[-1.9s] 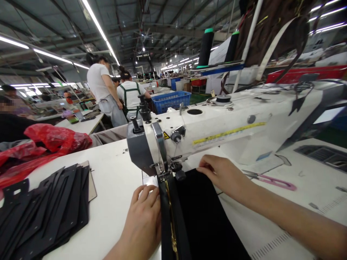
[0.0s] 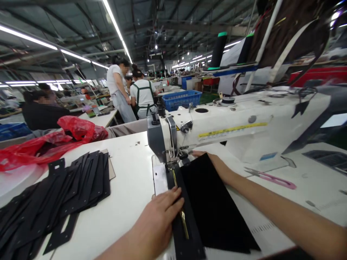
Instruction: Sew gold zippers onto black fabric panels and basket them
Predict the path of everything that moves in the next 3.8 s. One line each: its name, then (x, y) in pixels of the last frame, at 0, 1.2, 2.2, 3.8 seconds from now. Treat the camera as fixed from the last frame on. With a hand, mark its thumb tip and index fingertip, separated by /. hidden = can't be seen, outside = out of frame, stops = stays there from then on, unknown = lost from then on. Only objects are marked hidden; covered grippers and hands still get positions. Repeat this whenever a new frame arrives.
black fabric panel with gold zipper and trim frame: (206, 206) (198, 185) (201, 199) (200, 187)
left hand: (168, 213)/(185, 198) (164, 187)/(169, 183) (172, 184)/(177, 182) (177, 232)/(184, 215)
right hand: (197, 155)/(194, 152) (180, 186)/(171, 177) (181, 183)/(173, 175) (191, 217)/(193, 226)

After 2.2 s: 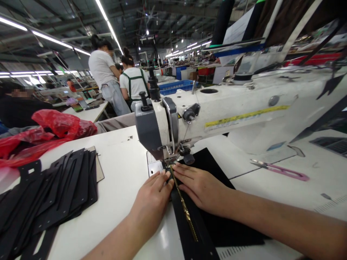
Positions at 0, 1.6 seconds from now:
black fabric panel with gold zipper and trim frame: (206, 202) (206, 189)
left hand: (170, 186)/(176, 182) (180, 248)/(188, 225)
right hand: (181, 184)/(171, 174) (197, 228)/(199, 238)

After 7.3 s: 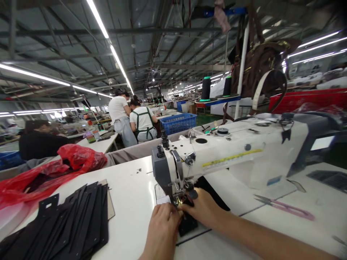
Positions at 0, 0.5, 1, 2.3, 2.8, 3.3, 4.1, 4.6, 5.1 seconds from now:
left hand: (178, 216)/(183, 217) (175, 224)/(190, 215) (177, 223)/(190, 217) (184, 228)/(186, 217) (186, 230)/(185, 218) (187, 230)/(188, 215) (185, 233)/(183, 215) (183, 228)/(187, 224) (185, 238)/(188, 218)

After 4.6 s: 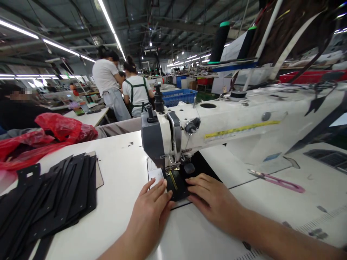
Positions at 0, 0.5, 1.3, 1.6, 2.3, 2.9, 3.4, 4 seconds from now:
black fabric panel with gold zipper and trim frame: (191, 170) (194, 171) (195, 170) (193, 171) (195, 170) (193, 165) stops
left hand: (171, 199)/(176, 195) (173, 206)/(178, 189) (172, 200)/(174, 194) (171, 202)/(174, 194) (170, 199)/(173, 194) (170, 188)/(172, 189) (169, 182)/(170, 183) (165, 183)/(171, 184)
right hand: (191, 196)/(186, 191) (189, 192)/(182, 186) (183, 192)/(176, 189) (182, 194)/(175, 191) (181, 192)/(177, 190) (181, 184)/(172, 182) (176, 178)/(171, 179) (178, 179)/(170, 178)

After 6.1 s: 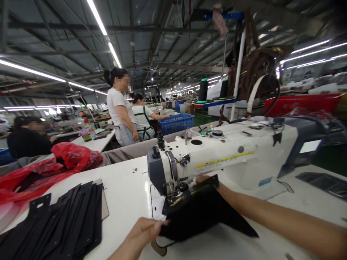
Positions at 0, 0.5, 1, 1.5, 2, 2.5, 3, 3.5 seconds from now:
black fabric panel with gold zipper and trim frame: (202, 211) (223, 238) (211, 231) (209, 230) (208, 228) (205, 225) (205, 224) (213, 227)
left hand: (164, 228)/(178, 240) (221, 259)/(225, 239) (171, 218)/(173, 212) (171, 216)/(176, 214) (170, 212)/(174, 210) (170, 210)/(174, 210) (168, 212)/(174, 210) (162, 212)/(168, 207)

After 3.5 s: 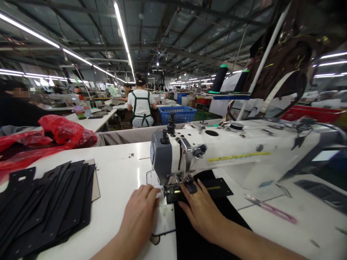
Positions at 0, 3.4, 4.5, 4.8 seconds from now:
black fabric panel with gold zipper: hidden (201, 232) outside outside
left hand: (157, 200)/(163, 196) outside/(152, 259) unknown
right hand: (183, 202)/(178, 186) (230, 212)/(215, 196) (167, 233)/(166, 236) (199, 223)/(191, 216)

